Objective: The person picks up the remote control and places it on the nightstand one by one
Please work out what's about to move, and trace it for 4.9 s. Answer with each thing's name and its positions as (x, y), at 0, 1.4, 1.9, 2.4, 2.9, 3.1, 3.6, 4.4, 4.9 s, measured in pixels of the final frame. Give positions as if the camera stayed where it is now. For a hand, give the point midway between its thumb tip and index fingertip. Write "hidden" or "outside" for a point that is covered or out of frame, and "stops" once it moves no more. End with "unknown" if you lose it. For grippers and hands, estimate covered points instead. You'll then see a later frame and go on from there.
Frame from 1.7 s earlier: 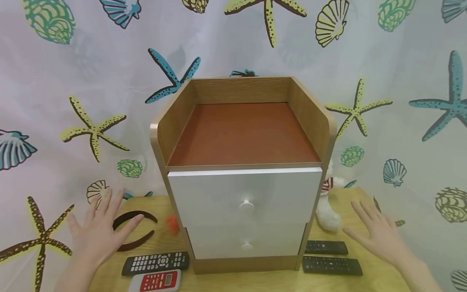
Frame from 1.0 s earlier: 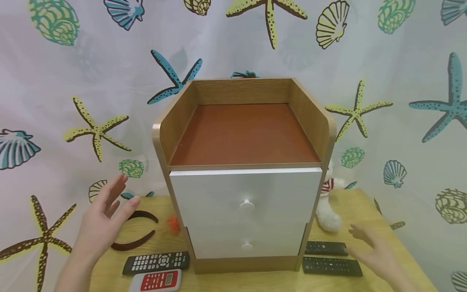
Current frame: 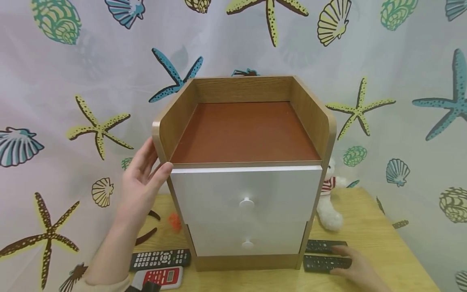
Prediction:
black remote control: (331, 264) (332, 265) (331, 265) (334, 266) (344, 263) (347, 262) (347, 256) (346, 244) (331, 228)
left hand: (159, 149) (166, 135) stops
right hand: (308, 247) (305, 252) (305, 253) (309, 254) (319, 253) (321, 252) (322, 247) (319, 234) (307, 222)

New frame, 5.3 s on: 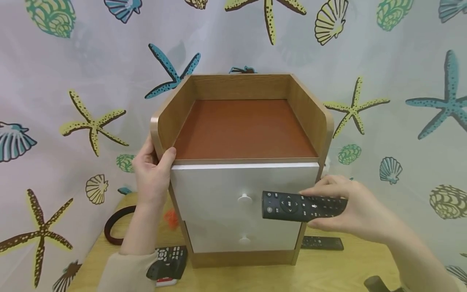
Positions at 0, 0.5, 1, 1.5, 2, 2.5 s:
black remote control: (307, 208) (271, 160) (249, 117) (245, 105) (246, 110) (250, 116)
right hand: (284, 205) (251, 161) (229, 121) (224, 109) (226, 114) (231, 119)

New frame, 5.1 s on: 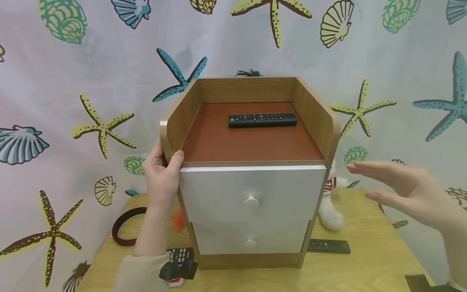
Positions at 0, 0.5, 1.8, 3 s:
right hand: (335, 176) (336, 199) (302, 226) (295, 235)

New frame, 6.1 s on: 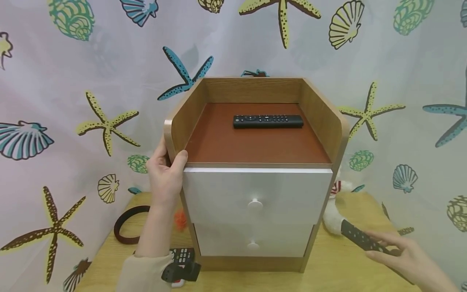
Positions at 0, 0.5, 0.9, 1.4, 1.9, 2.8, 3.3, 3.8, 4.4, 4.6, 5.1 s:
black remote control with a green button: (370, 243) (368, 238) (352, 223) (321, 190) (294, 154) (266, 116) (266, 116) (267, 119) (271, 124) (271, 125) (268, 129)
right hand: (339, 228) (336, 223) (320, 212) (294, 186) (269, 153) (237, 119) (238, 119) (240, 123) (244, 127) stops

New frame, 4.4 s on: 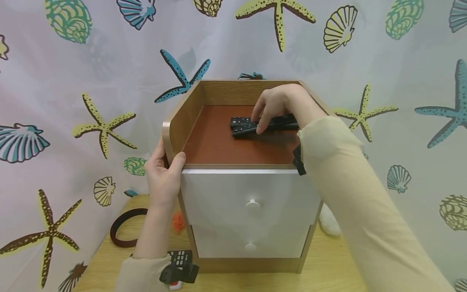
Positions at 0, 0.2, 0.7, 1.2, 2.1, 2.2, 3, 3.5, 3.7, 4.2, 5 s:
right hand: (241, 129) (242, 130) (239, 131) (242, 131) (240, 122) (241, 121) (292, 110) (325, 125) (323, 134) (304, 141) (299, 143)

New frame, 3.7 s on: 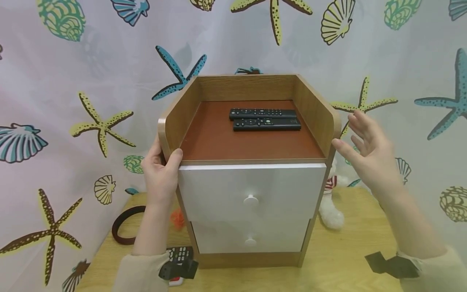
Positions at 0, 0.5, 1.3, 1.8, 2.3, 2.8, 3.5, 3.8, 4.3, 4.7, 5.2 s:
left hand: (168, 137) (168, 137) (169, 137) (169, 137) (164, 143) (153, 183) (151, 226) (153, 237) (159, 249) (161, 254) (163, 258)
right hand: (320, 128) (301, 136) (296, 138) stops

